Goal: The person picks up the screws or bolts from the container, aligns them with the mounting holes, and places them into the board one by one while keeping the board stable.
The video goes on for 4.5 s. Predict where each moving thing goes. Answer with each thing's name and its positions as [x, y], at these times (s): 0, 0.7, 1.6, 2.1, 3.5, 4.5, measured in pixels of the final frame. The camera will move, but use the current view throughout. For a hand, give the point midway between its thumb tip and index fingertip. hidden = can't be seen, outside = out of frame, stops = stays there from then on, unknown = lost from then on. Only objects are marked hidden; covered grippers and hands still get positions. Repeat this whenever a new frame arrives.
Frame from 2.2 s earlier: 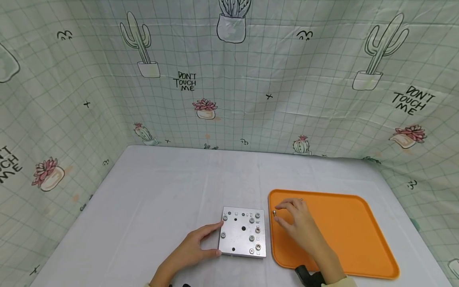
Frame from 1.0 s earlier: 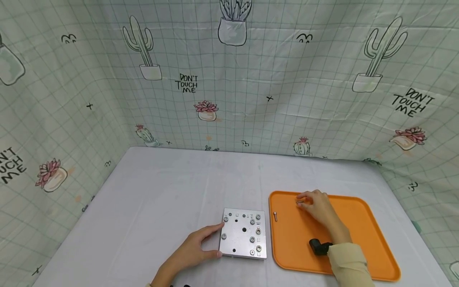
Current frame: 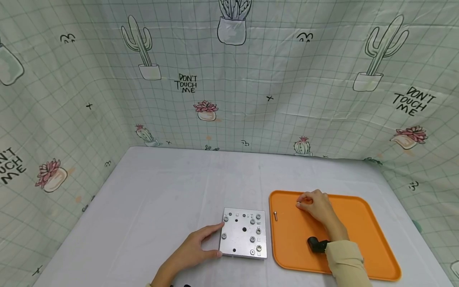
small silver screw: [298, 203] hidden [266, 223] [238, 244] [230, 249] [234, 249]
right hand: [298, 203] [303, 203] [267, 223] [242, 245] [232, 249] [237, 248]

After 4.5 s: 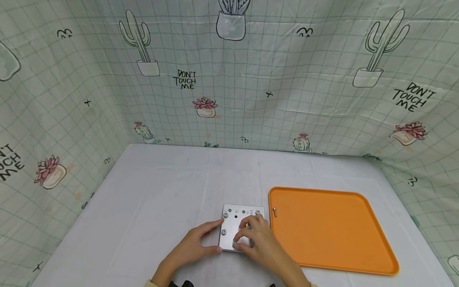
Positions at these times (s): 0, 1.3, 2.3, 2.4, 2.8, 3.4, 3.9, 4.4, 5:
longer silver screw: [275, 212] [275, 212] [274, 210] [274, 211] [275, 211] [267, 209] [259, 206] [237, 211] [235, 214]
right hand: [236, 244] [276, 201] [276, 209] [277, 210] [278, 210] [279, 206] [262, 204] [241, 208] [236, 211]

